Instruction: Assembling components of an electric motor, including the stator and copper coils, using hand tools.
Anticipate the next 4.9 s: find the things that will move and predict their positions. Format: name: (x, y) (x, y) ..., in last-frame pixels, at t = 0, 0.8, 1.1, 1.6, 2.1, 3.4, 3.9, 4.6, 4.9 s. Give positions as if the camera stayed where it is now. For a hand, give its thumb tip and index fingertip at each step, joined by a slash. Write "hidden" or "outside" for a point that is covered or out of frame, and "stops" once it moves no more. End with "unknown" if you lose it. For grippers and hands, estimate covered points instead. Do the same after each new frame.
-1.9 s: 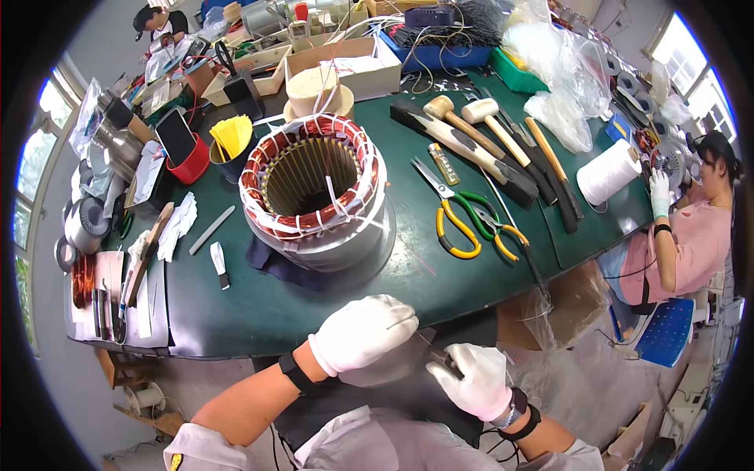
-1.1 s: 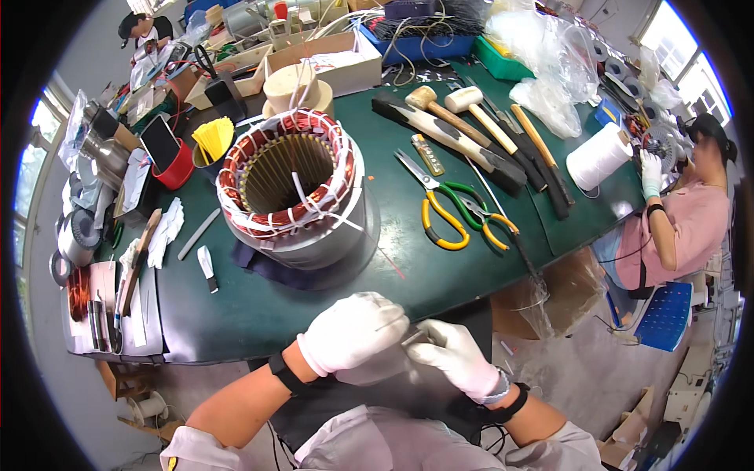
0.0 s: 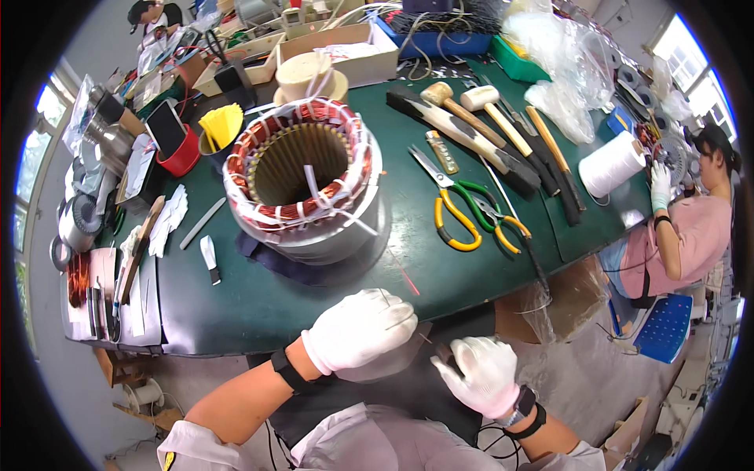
dark metal wire scraper: (447, 356) (429, 357) (428, 343) (447, 357) (459, 360) (437, 340) (431, 321) (416, 314) (412, 312)
left hand: (397, 344)/(407, 324) (389, 346)/(400, 322) (389, 343)/(402, 320) (393, 330)/(402, 315) (260, 275)/(293, 255) (370, 252)/(400, 228) (357, 265)/(391, 244) (351, 265)/(379, 245) (346, 269)/(376, 247)
right hand: (433, 363)/(454, 355) (418, 350)/(411, 349) (405, 354)/(427, 343) (437, 362)/(457, 353) (438, 375)/(462, 348) (415, 368)/(431, 324) (414, 304)/(397, 296) (394, 309)/(387, 297) (389, 307)/(379, 300)

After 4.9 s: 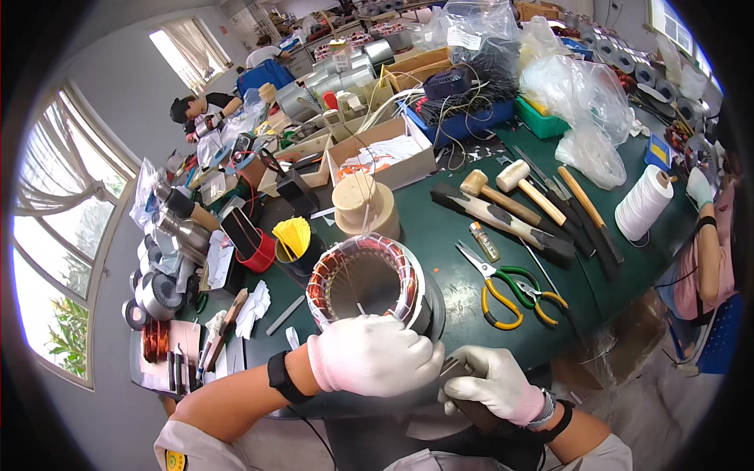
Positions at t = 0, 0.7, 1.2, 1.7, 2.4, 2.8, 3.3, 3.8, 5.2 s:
motor stator with copper coils: (370, 288) (370, 288) (370, 288) (370, 288) (370, 288) (370, 288) (370, 288) (370, 288) (375, 321)
dark metal wire scraper: (464, 389) (476, 403) (441, 383) (472, 403) (436, 384) (442, 386) (461, 383) (464, 408) (505, 434)
left hand: (412, 360)/(435, 344) (414, 362)/(437, 346) (403, 362)/(427, 347) (409, 358)/(434, 348) (391, 359)/(418, 346) (393, 359)/(421, 347) (398, 360)/(427, 345) (403, 355)/(427, 344) (273, 358)/(277, 343)
right hand: (445, 386)/(439, 380) (459, 401)/(455, 396) (431, 392)/(455, 372) (456, 399)/(448, 395) (436, 389)/(457, 373) (450, 391)/(459, 372) (443, 393)/(448, 382) (447, 378)/(431, 394) (492, 442)/(493, 416)

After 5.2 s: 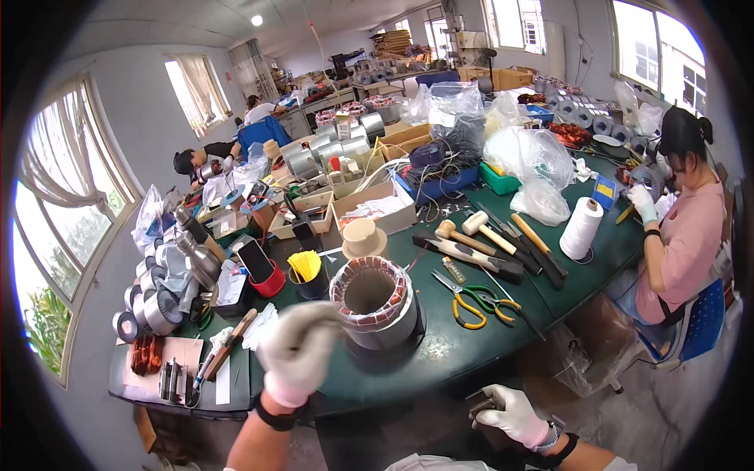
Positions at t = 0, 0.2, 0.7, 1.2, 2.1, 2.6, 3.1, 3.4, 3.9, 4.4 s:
dark metal wire scraper: (485, 412) (469, 413) (478, 416) (474, 419) (447, 381) (445, 379) (425, 373) (438, 387) (428, 374) (437, 374)
left hand: (316, 306)/(319, 296) (393, 298)/(391, 285) (262, 304)/(261, 287) (393, 308)/(410, 291) (395, 345)/(412, 335) (389, 348)/(406, 337) stops
right hand: (475, 419)/(472, 400) (460, 429)/(458, 405) (466, 427)/(465, 407) (462, 431)/(462, 409) (431, 371)/(423, 372) (427, 376)/(420, 373) (421, 382)/(433, 369) (422, 374)/(415, 373) (415, 379)/(421, 365) (428, 377)/(445, 368)

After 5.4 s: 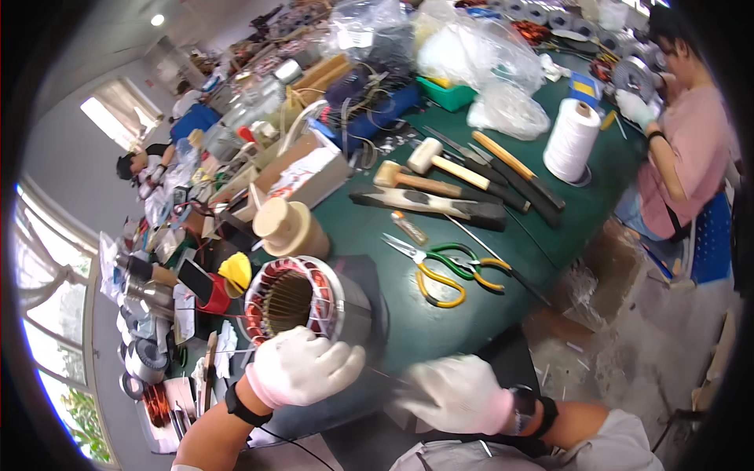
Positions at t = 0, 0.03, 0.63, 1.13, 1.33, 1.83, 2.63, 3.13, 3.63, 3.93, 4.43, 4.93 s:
motor stator with copper coils: (304, 305) (304, 305) (304, 305) (304, 305) (304, 305) (314, 306) (310, 320) (290, 343) (304, 302) stops
dark metal wire scraper: (410, 389) (402, 389) (411, 397) (391, 377) (389, 377) (436, 387) (473, 382) (473, 400) (467, 386) (445, 403) (467, 413) (457, 418)
left hand: (337, 369)/(355, 352) (335, 369)/(353, 352) (338, 368)/(354, 353) (338, 369)/(354, 353) (339, 367)/(356, 353) (275, 307)/(286, 299) (230, 316)/(215, 298) (45, 310)/(48, 275) (366, 361)/(383, 343) (366, 360)/(379, 347) (364, 365)/(382, 353) (355, 367)/(375, 355)
right hand: (394, 396)/(409, 379) (388, 398)/(403, 377) (395, 398)/(391, 393) (388, 381)/(401, 369) (392, 378)/(406, 360) (422, 405)/(430, 373) (451, 414)/(463, 372) (454, 427)/(456, 380) (457, 410)/(452, 371) (423, 398)/(416, 391) (449, 407)/(440, 392) (435, 402)/(423, 400)

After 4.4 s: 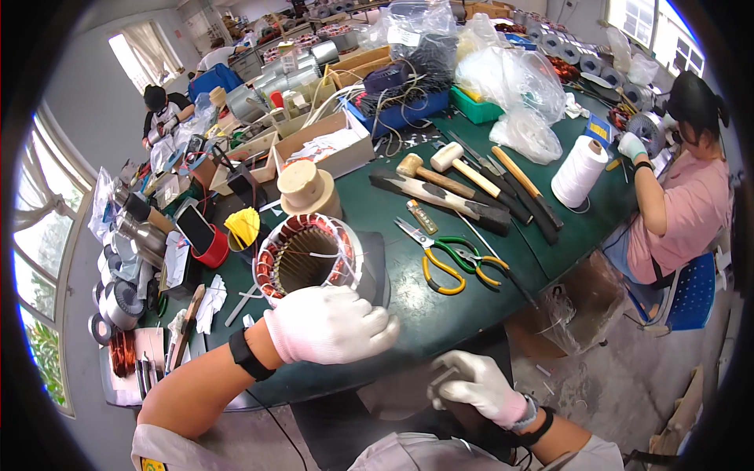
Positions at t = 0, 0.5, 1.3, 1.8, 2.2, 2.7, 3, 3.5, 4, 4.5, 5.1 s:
dark metal wire scraper: (455, 396) (446, 399) (447, 384) (441, 401) (454, 386) (416, 372) (434, 395) (449, 392) (425, 377) (426, 379) (450, 408)
left hand: (368, 331)/(389, 320) (358, 333)/(381, 322) (353, 329)/(371, 319) (350, 327)/(369, 316) (354, 329)/(374, 319) stops
right hand: (440, 387)/(430, 373) (428, 379)/(414, 378) (430, 393)/(439, 374) (424, 379)/(404, 383) (431, 391)/(442, 371) (410, 379)/(416, 364) (419, 373)/(404, 372) (435, 387)/(426, 382) (418, 385)/(439, 371) (416, 385)/(436, 368) (439, 388)/(423, 388)

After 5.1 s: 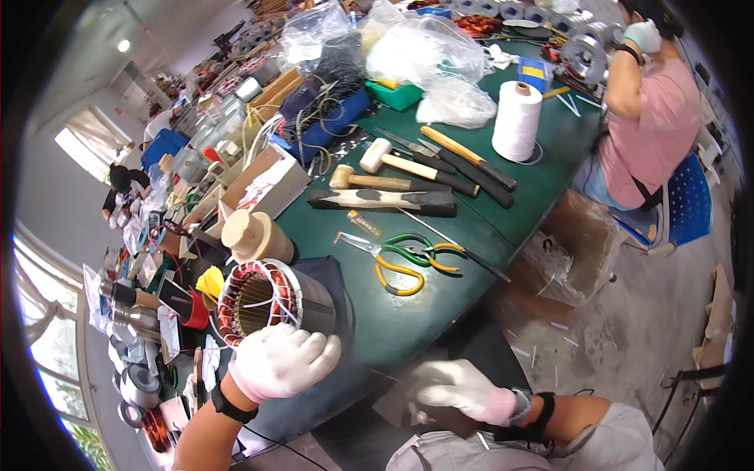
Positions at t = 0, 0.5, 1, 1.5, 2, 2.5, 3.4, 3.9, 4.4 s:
motor stator with copper coils: (273, 304) (273, 304) (273, 304) (282, 305) (291, 304) (271, 312) stops
dark metal wire scraper: (436, 407) (393, 381) (450, 388) (459, 394) (436, 412) (454, 405) (419, 391) stops
left hand: (318, 357)/(331, 342) (315, 357)/(327, 341) (320, 352)/(332, 337) (240, 296)/(257, 286) (225, 296)/(241, 290) (148, 409)/(130, 388) (388, 390)/(391, 372) (389, 388)/(392, 370) (382, 388)/(386, 373)
right hand: (415, 392)/(405, 393) (390, 388)/(407, 378) (435, 399)/(452, 381) (447, 411)/(456, 379) (428, 429)/(431, 398) (438, 428)/(451, 389) (404, 392)/(403, 393) (403, 393)/(403, 388) (405, 392)/(402, 395)

